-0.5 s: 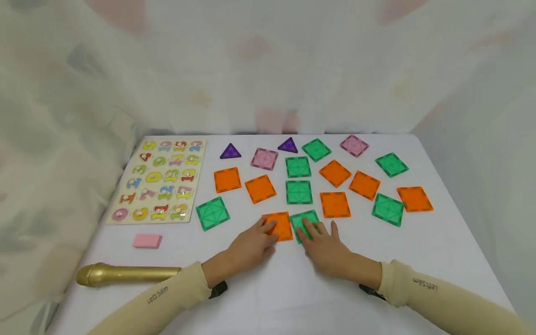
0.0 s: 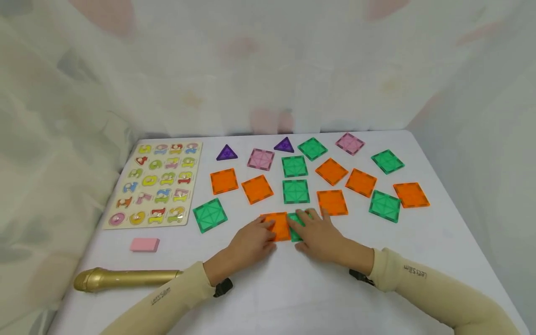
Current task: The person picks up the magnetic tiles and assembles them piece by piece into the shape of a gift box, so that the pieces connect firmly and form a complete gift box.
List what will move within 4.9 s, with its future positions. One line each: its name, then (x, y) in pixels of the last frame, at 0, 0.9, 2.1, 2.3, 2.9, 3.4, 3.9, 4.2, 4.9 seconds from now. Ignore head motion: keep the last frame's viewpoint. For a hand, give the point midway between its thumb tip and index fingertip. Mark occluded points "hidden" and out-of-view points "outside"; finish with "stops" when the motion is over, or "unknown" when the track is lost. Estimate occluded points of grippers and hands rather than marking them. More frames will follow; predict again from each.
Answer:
orange square magnetic tile: (257, 189) (273, 199) (273, 197) stops
orange square magnetic tile: (332, 202) (332, 202) (327, 194) stops
orange square magnetic tile: (224, 181) (224, 181) (224, 181) (224, 181) (236, 187) (249, 198) stops
green square magnetic tile: (210, 215) (210, 215) (210, 215) (210, 215) (210, 215) (210, 215) (210, 222) (228, 235) (252, 219)
green square magnetic tile: (385, 206) (385, 206) (385, 206) (385, 206) (385, 206) (385, 206) (384, 202) (373, 213) (332, 217)
left hand: (271, 240) (272, 218) (271, 216) (272, 216) (248, 205) (260, 217) (224, 241) (239, 262) (259, 245)
right hand: (285, 233) (296, 209) (318, 206) (314, 206) (313, 208) (314, 208) (366, 214) (361, 234) (317, 231)

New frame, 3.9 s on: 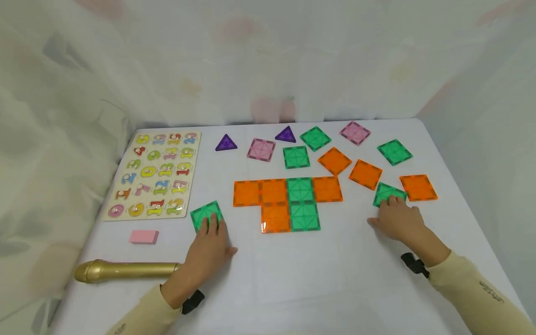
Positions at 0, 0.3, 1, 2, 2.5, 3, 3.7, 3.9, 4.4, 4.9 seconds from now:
green square magnetic tile: (207, 217) (225, 232) (247, 217) (253, 211) stops
green square magnetic tile: (389, 197) (377, 208) (333, 212) stops
pink square magnetic tile: (261, 150) (261, 150) (261, 150) (274, 161) stops
orange square magnetic tile: (334, 161) (334, 161) (334, 161) (334, 161) (334, 161) (335, 159) (353, 219) (303, 265) (281, 247) (279, 241)
orange square magnetic tile: (365, 174) (365, 174) (365, 174) (365, 174) (365, 174) (364, 175) (382, 220) (374, 240) (315, 251) (309, 240)
left hand: (223, 235) (237, 257) (259, 240) (276, 186) (282, 190) (321, 169) (341, 227) (299, 272) (278, 257) (279, 245)
right hand: (370, 209) (364, 230) (318, 226) (294, 178) (306, 179) (362, 179) (383, 233) (376, 249) (317, 256) (302, 240)

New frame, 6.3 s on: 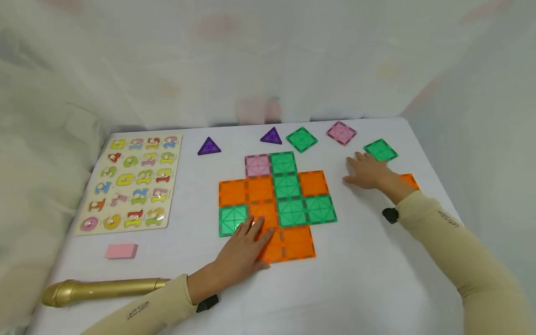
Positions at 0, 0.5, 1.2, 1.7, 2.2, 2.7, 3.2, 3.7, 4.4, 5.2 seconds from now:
orange square magnetic tile: (313, 183) (313, 183) (313, 183) (313, 183) (313, 186) (312, 189) (305, 183) stops
orange square magnetic tile: (233, 193) (233, 193) (234, 192) (240, 189) (243, 186) (241, 188) (244, 184) stops
green square magnetic tile: (234, 220) (235, 220) (236, 228) (241, 229) (239, 235) (238, 225) (243, 218) (242, 219) (245, 207) (245, 207)
green square magnetic tile: (320, 209) (320, 209) (320, 209) (320, 209) (320, 209) (320, 214) (311, 212) (307, 205) stops
left hand: (266, 250) (258, 234) (220, 200) (240, 204) (252, 208) (244, 206) (245, 206) (247, 218) (245, 244) (245, 245)

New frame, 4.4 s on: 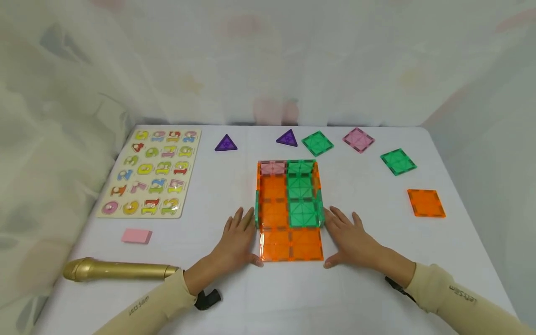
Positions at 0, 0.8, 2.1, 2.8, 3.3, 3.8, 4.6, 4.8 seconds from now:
orange square magnetic tile: (426, 203) (426, 203) (423, 199) (413, 198) (291, 162) (273, 167) stops
green square magnetic tile: (398, 162) (398, 162) (398, 162) (398, 162) (398, 162) (398, 162) (387, 159) (387, 160)
left hand: (254, 241) (254, 242) (250, 201) (254, 192) unknown
right hand: (317, 239) (317, 238) (406, 204) (405, 197) (285, 165) (263, 168) (376, 155) (380, 157)

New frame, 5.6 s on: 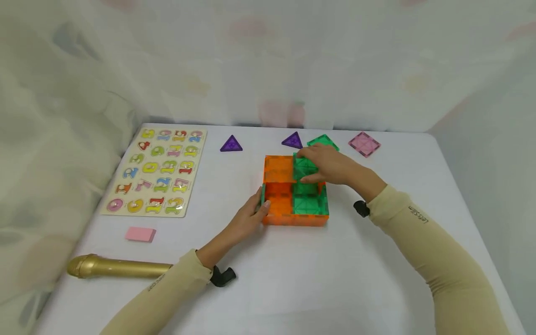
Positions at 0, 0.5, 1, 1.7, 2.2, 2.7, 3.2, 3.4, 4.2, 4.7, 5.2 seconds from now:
pink square magnetic tile: (364, 143) (364, 143) (360, 141) (300, 167) (279, 196) stops
green square magnetic tile: (323, 143) (323, 143) (323, 143) (323, 143) (323, 143) (322, 145) (331, 161) (341, 172) (350, 171) (313, 197) (316, 193)
left hand: (260, 194) (260, 193) (260, 194) (256, 192) (258, 192) (261, 195) (261, 195) (260, 195) (260, 195) (264, 206) (269, 199)
right hand: (295, 171) (297, 168) (354, 141) (298, 170) (275, 203) (318, 142) (326, 163) (337, 180) (339, 179) (304, 203) (309, 199)

